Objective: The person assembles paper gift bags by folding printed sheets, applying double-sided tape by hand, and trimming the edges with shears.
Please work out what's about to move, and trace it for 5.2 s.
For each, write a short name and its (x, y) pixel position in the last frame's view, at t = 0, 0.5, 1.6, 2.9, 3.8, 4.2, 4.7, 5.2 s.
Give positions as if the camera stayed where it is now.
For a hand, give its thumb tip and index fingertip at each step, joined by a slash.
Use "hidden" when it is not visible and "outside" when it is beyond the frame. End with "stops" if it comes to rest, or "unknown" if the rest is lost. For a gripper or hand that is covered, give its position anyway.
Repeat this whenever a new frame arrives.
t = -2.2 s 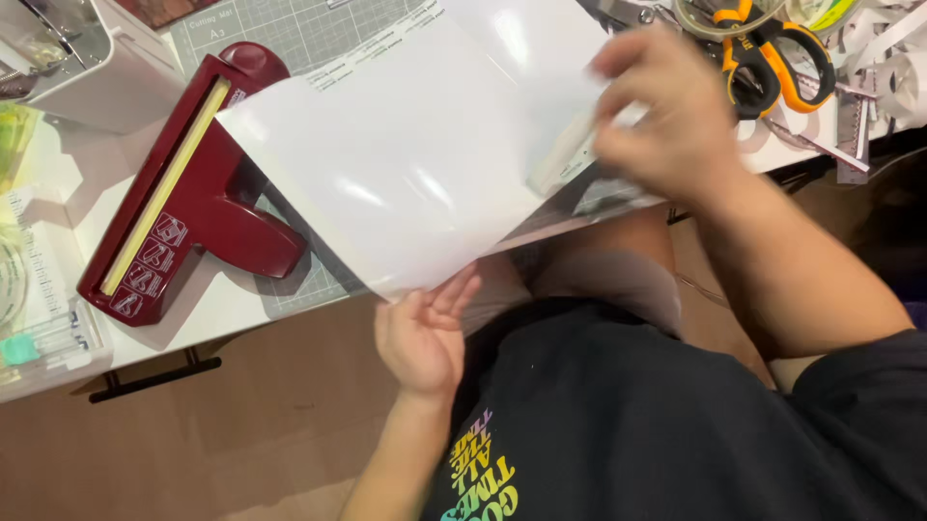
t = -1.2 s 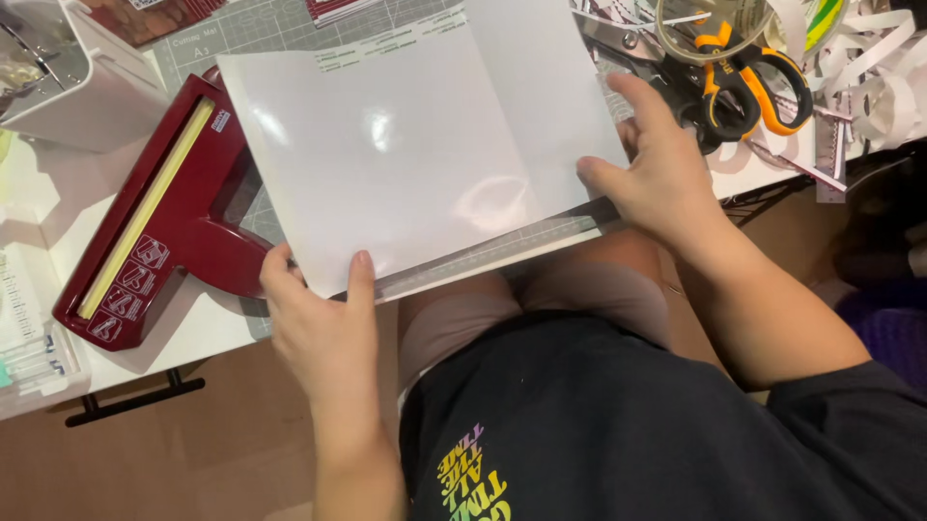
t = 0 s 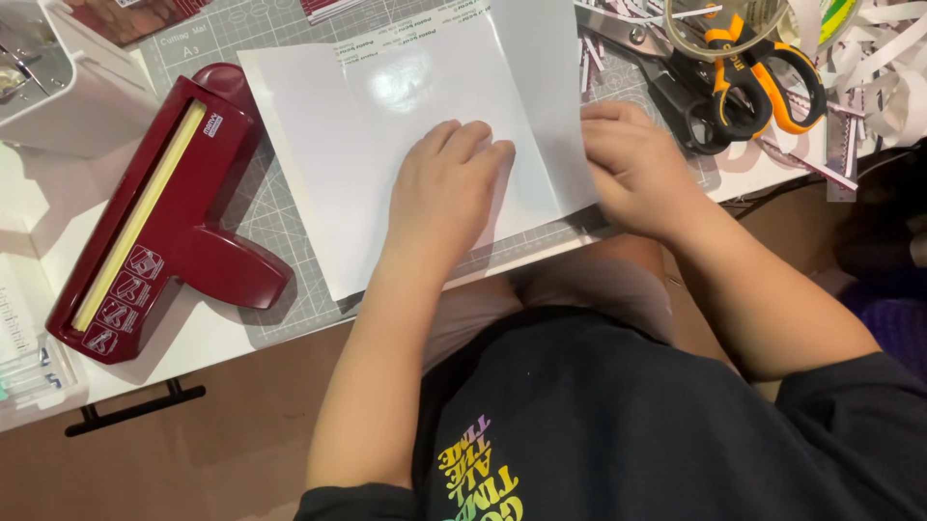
left hand: (487, 167)/(501, 147) (473, 119)/(463, 64) (466, 75)/(466, 38) (436, 49)/(429, 68) (438, 47)/(429, 61) (442, 43)/(432, 54) (437, 42)/(426, 49) (434, 53)/(417, 44)
right hand: (569, 156)/(554, 150) (566, 99)/(569, 107) (510, 38)/(486, 1) (558, 96)/(518, 85) (580, 152)/(535, 156) (582, 196)/(546, 187) (582, 215)/(555, 206) (546, 296)/(506, 254)

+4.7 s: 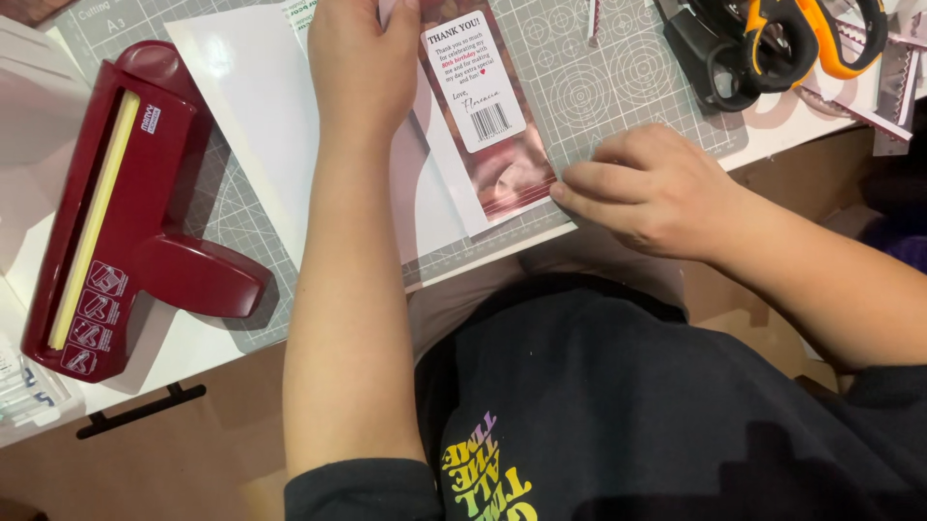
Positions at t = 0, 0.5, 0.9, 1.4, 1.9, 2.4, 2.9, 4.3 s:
printed paper gift bag sheet: (403, 124) (397, 126) (400, 126) (392, 108) (387, 118) (390, 113) (380, 116) (366, 134)
left hand: outside/(395, 2) (407, 3)/outside outside outside outside (440, 20)/outside (532, 138)/(473, 68) (358, 278)/(238, 255)
right hand: (589, 199)/(557, 188) (549, 291)/(504, 245) (516, 275)/(482, 222) (424, 86)/outside (404, 25)/outside (460, 26)/outside (458, 2)/outside unknown

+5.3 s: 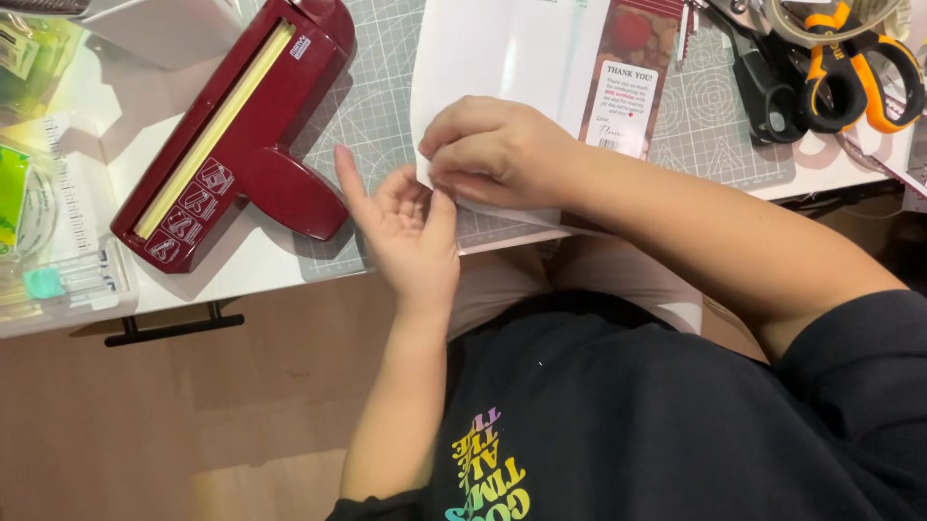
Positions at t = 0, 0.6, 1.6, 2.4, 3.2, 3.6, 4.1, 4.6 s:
printed paper gift bag sheet: (536, 87) (535, 86) (542, 87) (545, 82) (547, 81) (556, 86) (570, 139) (513, 130)
left hand: (441, 189)/(330, 161) (446, 184)/(349, 170) (458, 183)/(377, 171) (446, 181)/(374, 162) (451, 177)/(379, 160) (444, 182)/(381, 155) (418, 188)/(352, 153) (385, 199)/(325, 172)
right hand: (434, 176)/(433, 174) (429, 176)/(439, 166) (433, 165)/(459, 165) (449, 176)/(455, 160) (447, 167)/(451, 159) (458, 120)/(459, 123) unknown

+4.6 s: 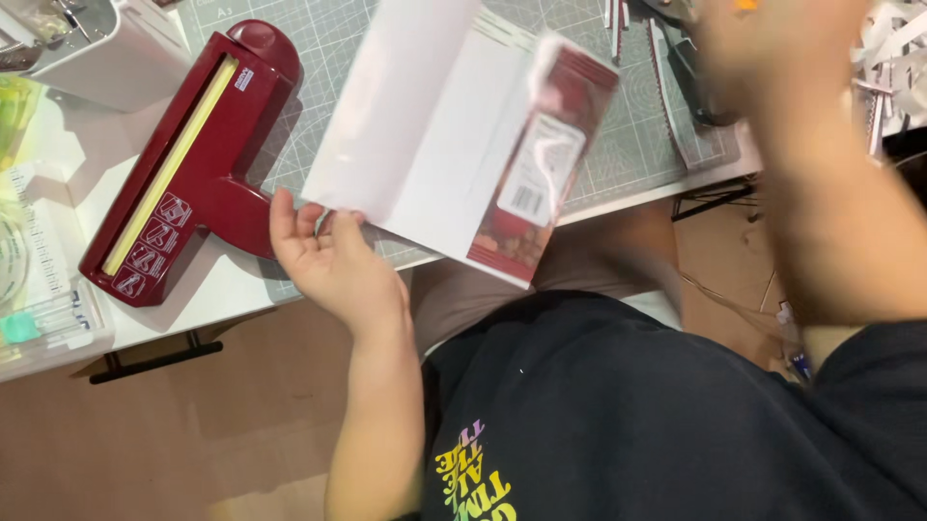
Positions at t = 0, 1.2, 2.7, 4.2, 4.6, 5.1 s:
printed paper gift bag sheet: (461, 137) (451, 117) (466, 118) stops
left hand: (342, 215)/(280, 195) (362, 109)/(352, 75) (447, 93)/(426, 24) (479, 250)/(468, 206) (437, 174)/(412, 124) (388, 66)/(357, 19)
right hand: (662, 32)/(682, 29) (482, 97)/(464, 71) (470, 80)/(454, 5) (463, 80)/(464, 21) (456, 124)/(459, 5) (455, 123)/(460, 1)

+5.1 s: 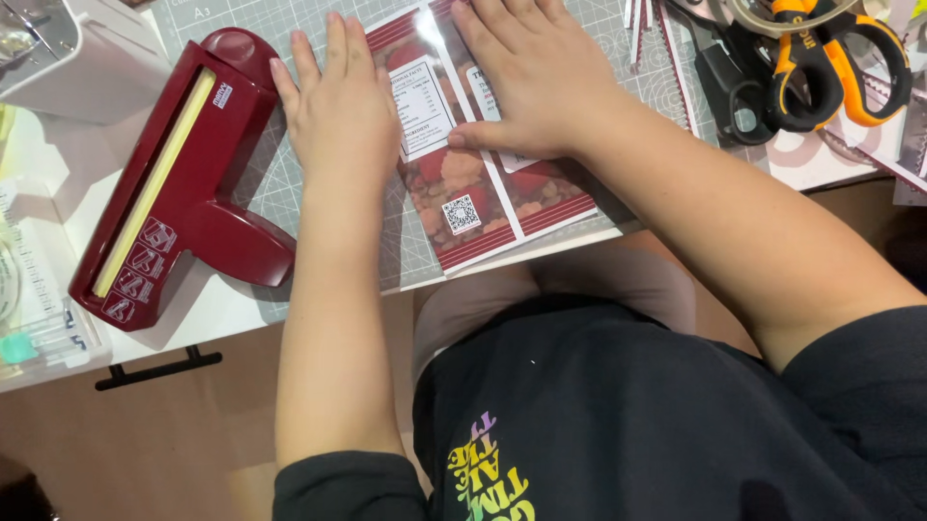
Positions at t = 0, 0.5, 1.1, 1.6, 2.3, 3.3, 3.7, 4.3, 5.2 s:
printed paper gift bag sheet: (472, 130) (468, 129) (463, 126) (462, 121) (464, 123) (461, 128) (451, 143) (519, 101) (652, 19)
maroon paper crimper: (177, 182) (177, 182) (177, 182) (177, 182) (177, 182) (177, 182) (177, 186) (356, 147) (355, 145)
left hand: (381, 73)/(346, 18) (454, 249)/(417, 187) (430, 240)/(410, 177) (376, 98)/(345, 37) (375, 90)/(337, 30) (439, 262)/(360, 204) (259, 218)/(186, 175) (405, 231)/(421, 203) (402, 220)/(408, 173)
right hand: (454, 138)/outside (447, 142)/(452, 38) (515, 246)/(478, 172) (513, 246)/(479, 180) (397, 83)/outside (480, 118)/(536, 35) (487, 99)/(512, 75) unknown

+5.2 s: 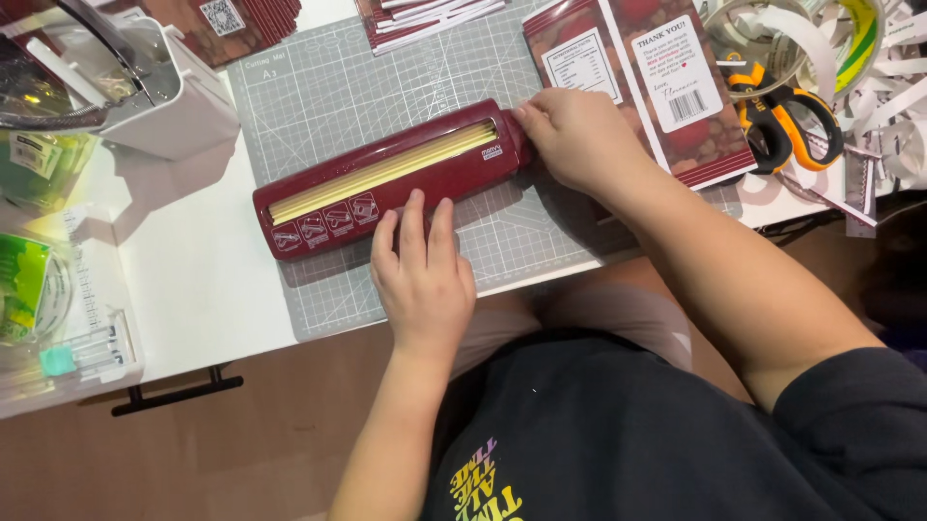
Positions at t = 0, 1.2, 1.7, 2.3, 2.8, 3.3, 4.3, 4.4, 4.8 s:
printed paper gift bag sheet: (637, 90) (635, 93) (643, 66) (452, 34) (349, 66) (350, 61) (366, 54) (360, 47) (360, 50)
maroon paper crimper: (391, 185) (394, 184) (420, 191) (428, 204) (428, 204) (428, 204) (428, 204) (428, 204) (434, 199)
left hand: (435, 244)/(444, 203) (454, 249)/(460, 219) (493, 248)/(463, 202) (386, 159)/(377, 132) (313, 180)/(303, 130) (314, 143)/(308, 112) (346, 147)/(332, 109) stops
right hand: (522, 101)/(545, 126) (624, 56)/outside outside (557, 95)/outside (477, 124)/(440, 13) (473, 140)/(441, 65) (490, 125)/(475, 79) (519, 106)/(510, 67) (539, 115)/(526, 133)

